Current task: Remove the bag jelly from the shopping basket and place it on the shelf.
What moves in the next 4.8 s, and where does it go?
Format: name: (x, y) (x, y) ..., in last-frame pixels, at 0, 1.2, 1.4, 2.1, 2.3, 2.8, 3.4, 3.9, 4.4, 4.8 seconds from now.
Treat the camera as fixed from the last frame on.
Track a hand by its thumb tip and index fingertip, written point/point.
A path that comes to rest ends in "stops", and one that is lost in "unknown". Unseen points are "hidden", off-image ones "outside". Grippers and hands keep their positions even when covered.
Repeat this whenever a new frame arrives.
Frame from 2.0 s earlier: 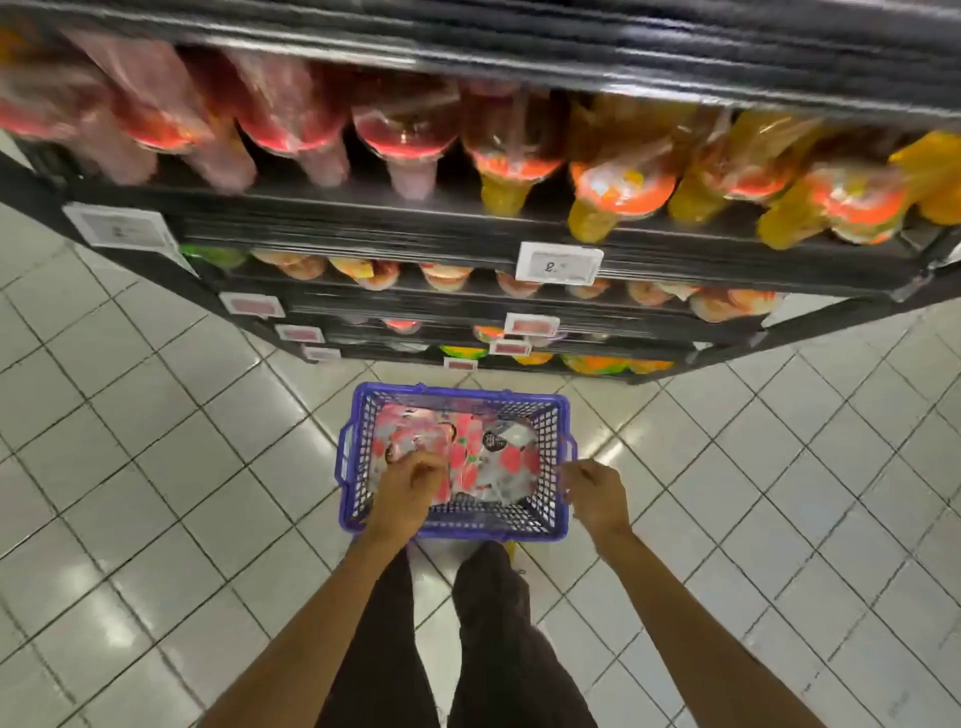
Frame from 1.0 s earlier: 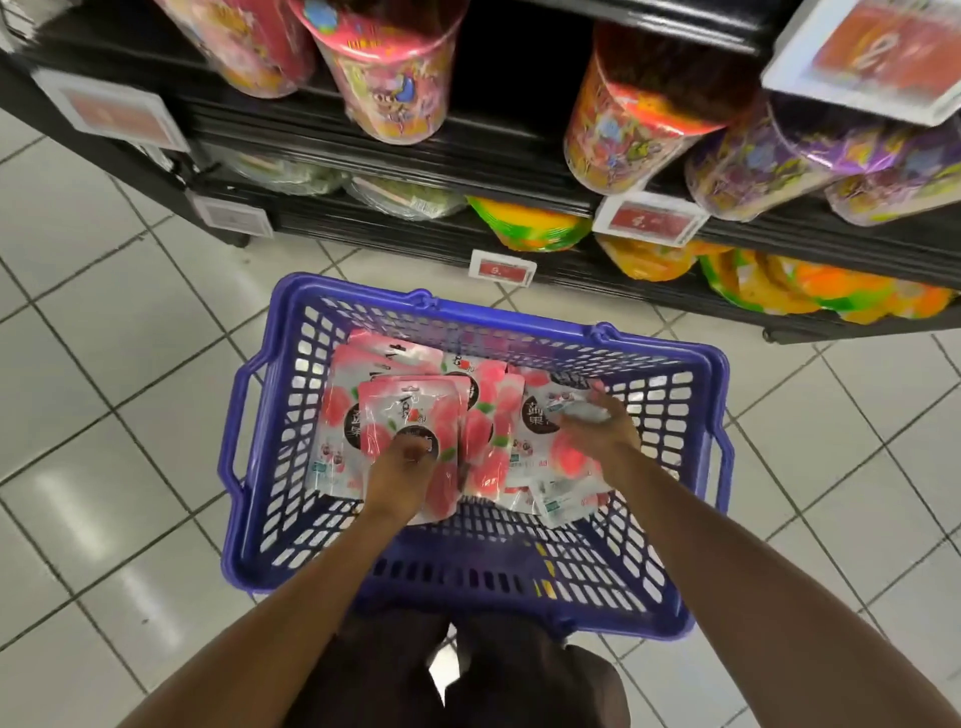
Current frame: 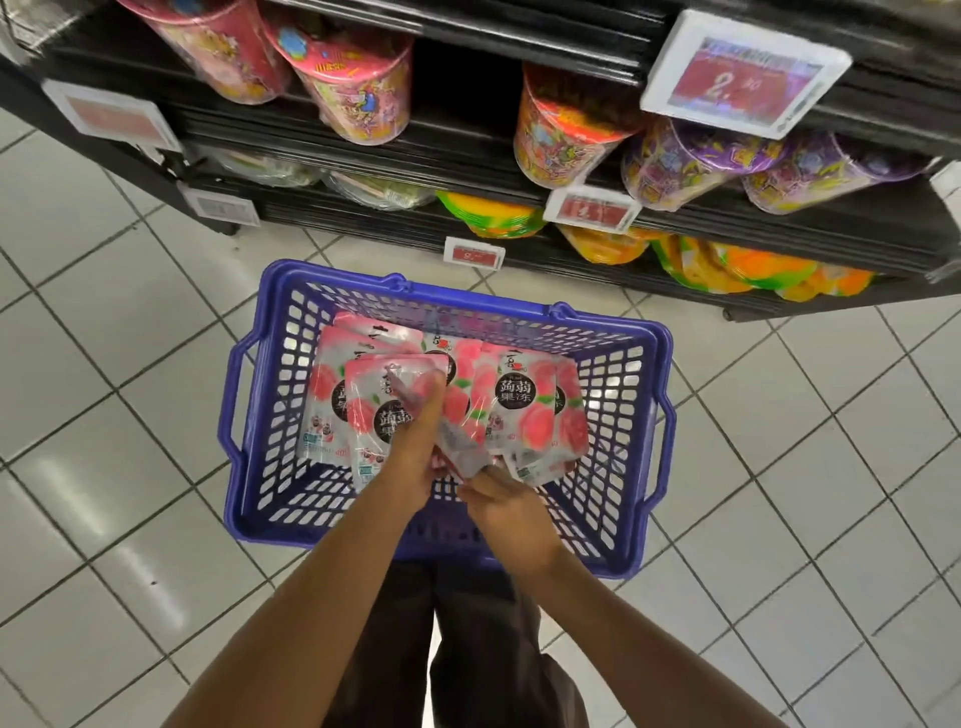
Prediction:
pink peach jelly pouch: (521, 405) (503, 396) (516, 410) hidden hidden hidden hidden hidden hidden hidden
left hand: (455, 381)/(467, 403) (432, 394)/(440, 383) (423, 409)/(437, 374) unknown
right hand: (482, 513)/(469, 502) (478, 448)/(517, 409) (485, 472)/(509, 432) unknown

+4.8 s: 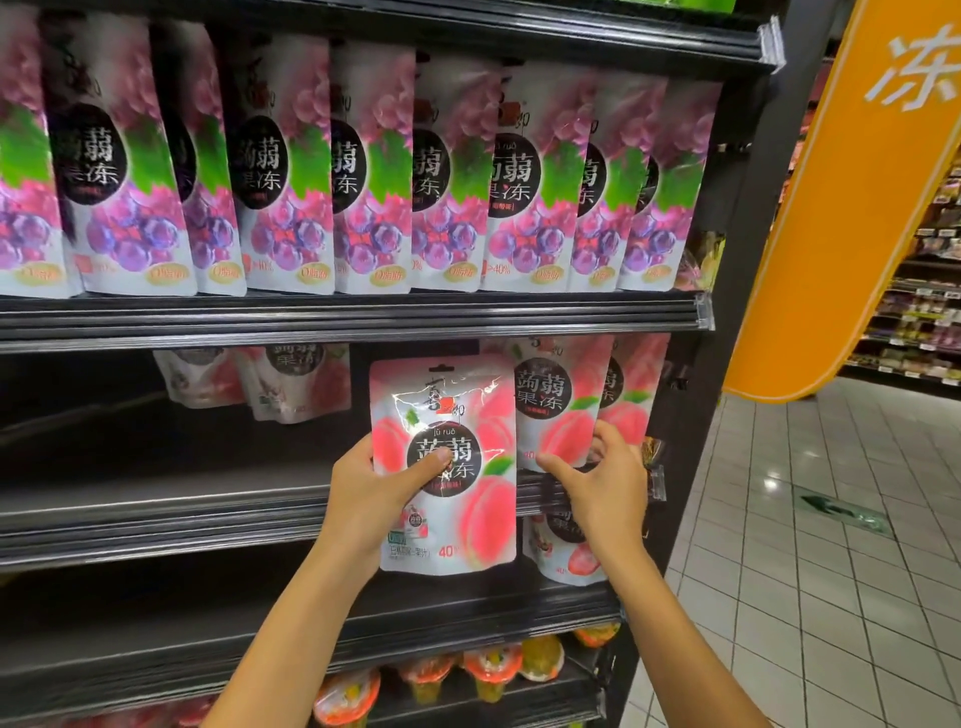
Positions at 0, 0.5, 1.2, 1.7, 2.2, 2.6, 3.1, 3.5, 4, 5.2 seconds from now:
pink peach jelly pouch: (444, 462) (465, 457) (482, 403) (484, 408) (493, 403) stops
pink peach jelly pouch: hidden hidden hidden hidden hidden hidden outside outside outside (321, 675)
pink peach jelly pouch: outside outside outside outside outside outside outside outside outside (163, 663)
left hand: (450, 455)/(429, 439) (465, 445)/(441, 436) (473, 468)/(466, 423) (470, 475)/(465, 429) (342, 684)/(366, 681) outside outside outside outside (97, 725)/(135, 688)
right hand: (536, 449)/(578, 423) (493, 493)/(497, 473) (501, 440)/(502, 420) (530, 458)/(534, 425) (445, 686)/(432, 673) outside outside outside outside (281, 724)/(347, 672)

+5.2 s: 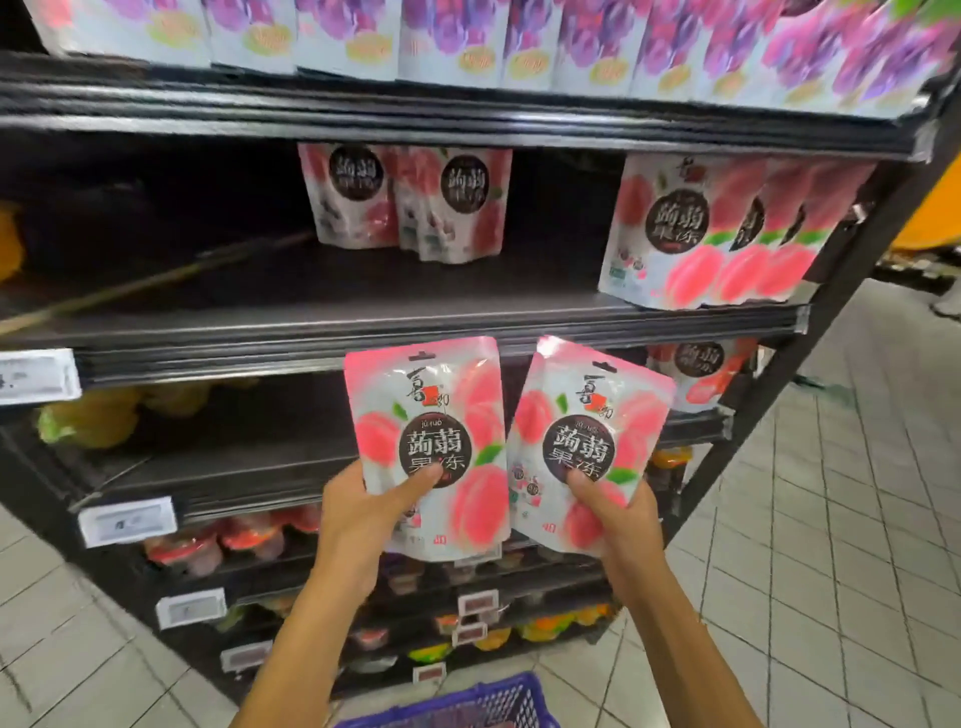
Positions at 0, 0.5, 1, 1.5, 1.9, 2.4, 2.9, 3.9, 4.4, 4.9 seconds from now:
pink peach jelly pouch: (583, 447) (649, 309) (645, 236) (630, 240) (625, 239) (645, 237) stops
pink peach jelly pouch: (431, 447) (537, 318) (586, 276) (606, 280) (612, 276) (641, 254) (644, 240) (651, 208) (617, 174) (617, 174)
left hand: (435, 475)/(421, 461) (524, 352)/(499, 346) (552, 311)/(518, 301) (558, 320)/(524, 313) (557, 319)/(523, 313) (561, 298)/(525, 288) (533, 297)/(497, 248) (562, 333)/(545, 285) (447, 516)/(466, 510) outside
right hand: (561, 478)/(576, 453) (646, 328)/(656, 314) (632, 234)/(642, 242) (616, 291)/(655, 265) (609, 290)/(654, 265) (576, 334)/(589, 305) (563, 318)/(584, 295) (584, 303)/(607, 264) (517, 505)/(521, 488) outside

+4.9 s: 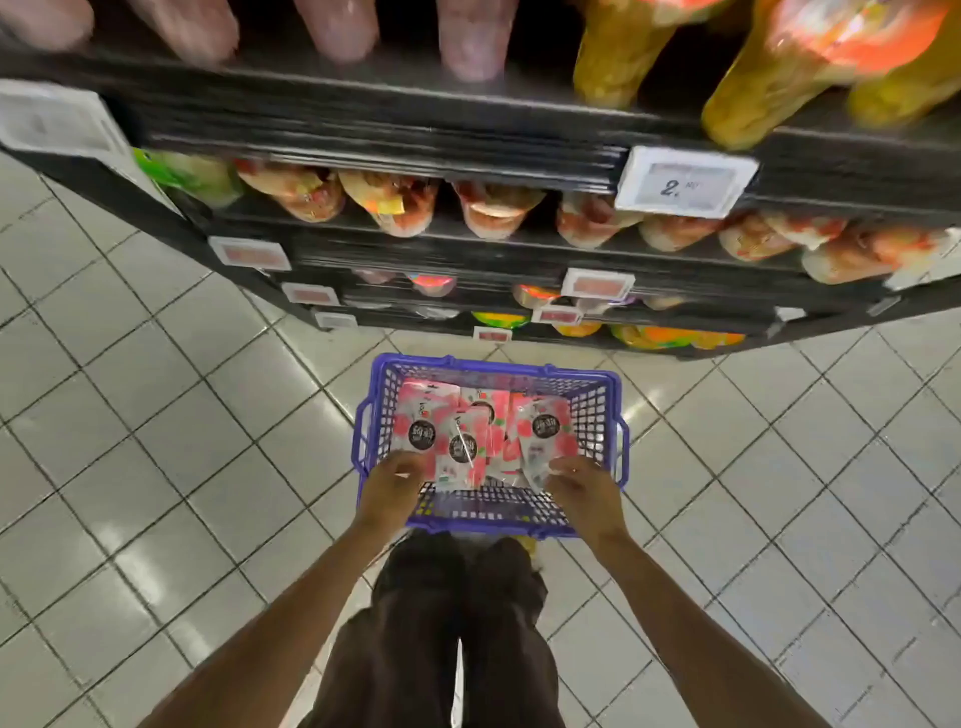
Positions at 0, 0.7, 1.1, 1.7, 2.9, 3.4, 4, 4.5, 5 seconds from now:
pink peach jelly pouch: (463, 447) (463, 443) (458, 448) (537, 414) hidden hidden hidden hidden hidden
pink peach jelly pouch: (420, 431) (421, 426) (424, 428) (453, 415) hidden hidden hidden hidden hidden
left hand: (425, 474)/(430, 477) (447, 439)/(397, 418) (442, 448)/(414, 445) (433, 409)/(447, 406) unknown
right hand: (565, 475)/(552, 475) (459, 460)/(470, 467) (457, 452)/(467, 468) (532, 428)/(540, 431) unknown

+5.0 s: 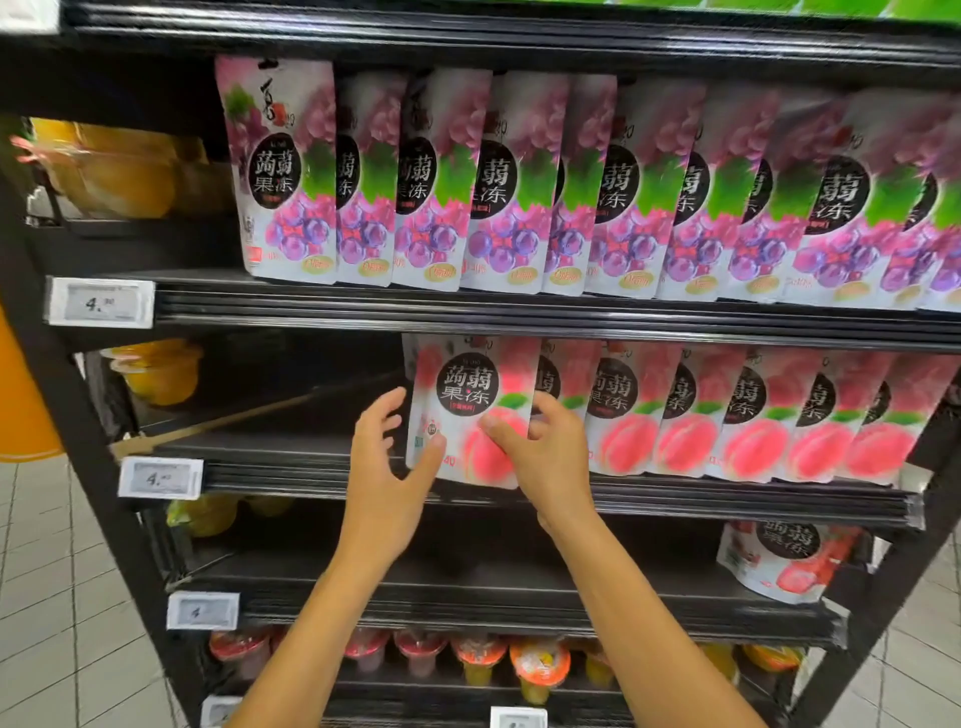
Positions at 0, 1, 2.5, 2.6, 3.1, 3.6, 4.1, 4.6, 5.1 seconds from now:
pink peach jelly pouch: outside outside outside outside outside (464, 692) (470, 560) (400, 455) (382, 398)
pink peach jelly pouch: outside outside outside outside outside (343, 684) (331, 556) (296, 487) (280, 466)
left hand: (441, 435)/(409, 394) (452, 571)/(469, 557) outside outside outside outside/(326, 709) (314, 642)/(314, 575) (268, 553)/(283, 500) (254, 516)/(259, 479)
right hand: (482, 417)/(493, 403) (541, 582)/(534, 564) outside outside outside outside/(472, 695) (456, 615)/(491, 563) (393, 492)/(427, 465) (365, 404)/(432, 388)

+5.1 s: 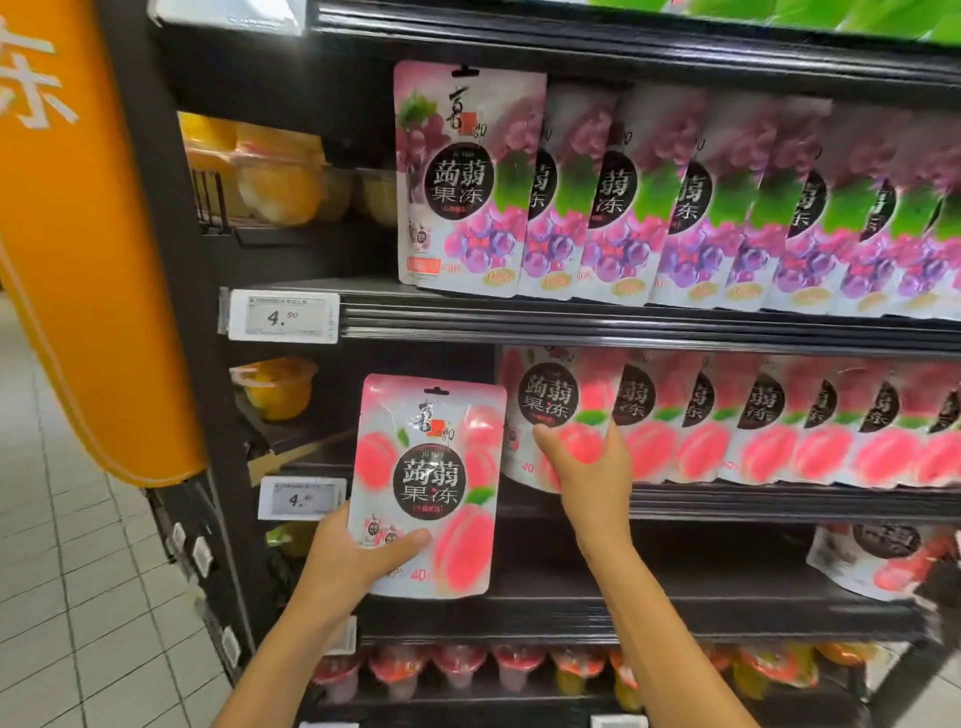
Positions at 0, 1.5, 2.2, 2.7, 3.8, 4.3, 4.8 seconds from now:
pink peach jelly pouch: (556, 413) (578, 397) (578, 397) (578, 397) hidden hidden hidden
pink peach jelly pouch: (428, 483) (474, 453) (488, 406) (491, 403) hidden hidden hidden
left hand: (435, 538)/(412, 497) (472, 495)/(455, 455) (490, 474)/(462, 419) (498, 463)/(468, 404) (535, 709)/(553, 710) outside outside
right hand: (534, 419)/(577, 401) (504, 484)/(518, 452) (528, 424)/(540, 415) (518, 422)/(533, 414) outside outside outside

